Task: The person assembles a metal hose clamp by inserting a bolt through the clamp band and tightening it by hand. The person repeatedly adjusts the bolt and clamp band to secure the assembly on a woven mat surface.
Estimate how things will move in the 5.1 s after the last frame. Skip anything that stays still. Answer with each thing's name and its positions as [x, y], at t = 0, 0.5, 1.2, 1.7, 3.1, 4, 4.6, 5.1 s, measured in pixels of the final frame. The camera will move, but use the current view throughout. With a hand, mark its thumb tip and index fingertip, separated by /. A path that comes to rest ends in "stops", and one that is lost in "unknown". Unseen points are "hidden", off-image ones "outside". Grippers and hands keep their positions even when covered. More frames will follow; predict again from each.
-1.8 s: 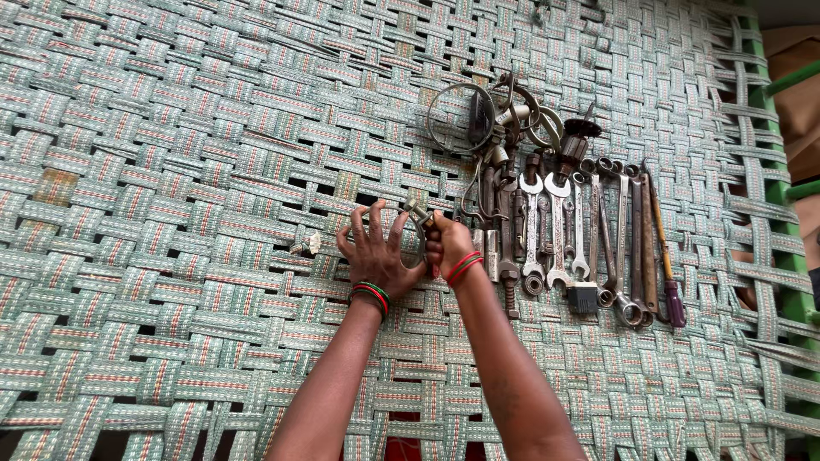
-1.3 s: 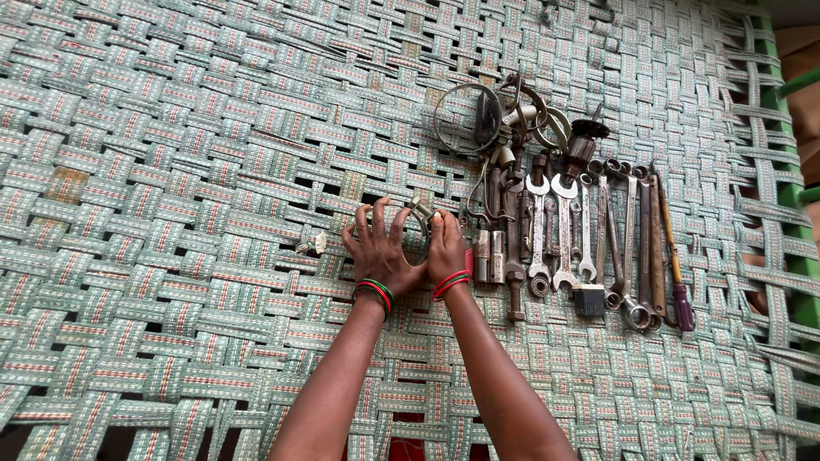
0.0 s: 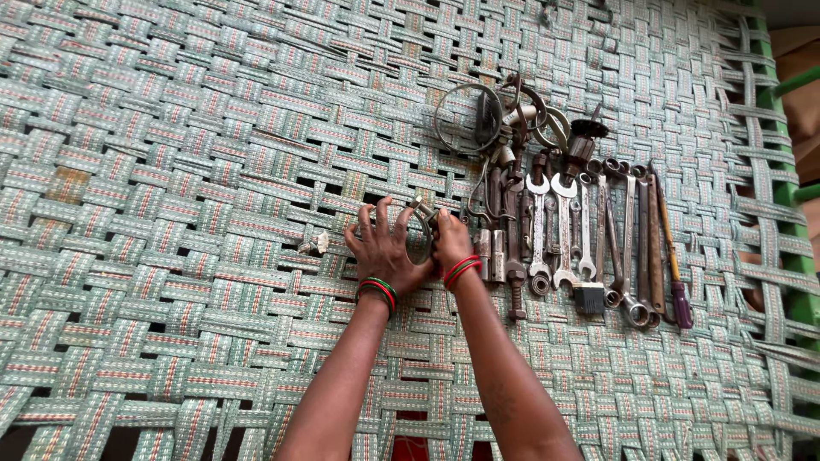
left hand: [434, 257]/[405, 210] [426, 257]/[404, 206] [429, 251]/[401, 206] [426, 254]/[399, 202] [429, 277]/[411, 211] [424, 274]/[405, 210] [424, 278]/[409, 213] [431, 275]/[409, 212]
right hand: [446, 210]/[437, 226] [434, 218]/[439, 211] [432, 213]/[430, 211] [435, 215]/[433, 214] [429, 233]/[439, 244] [431, 228]/[438, 242] [433, 232]/[440, 236] [434, 233]/[443, 244]

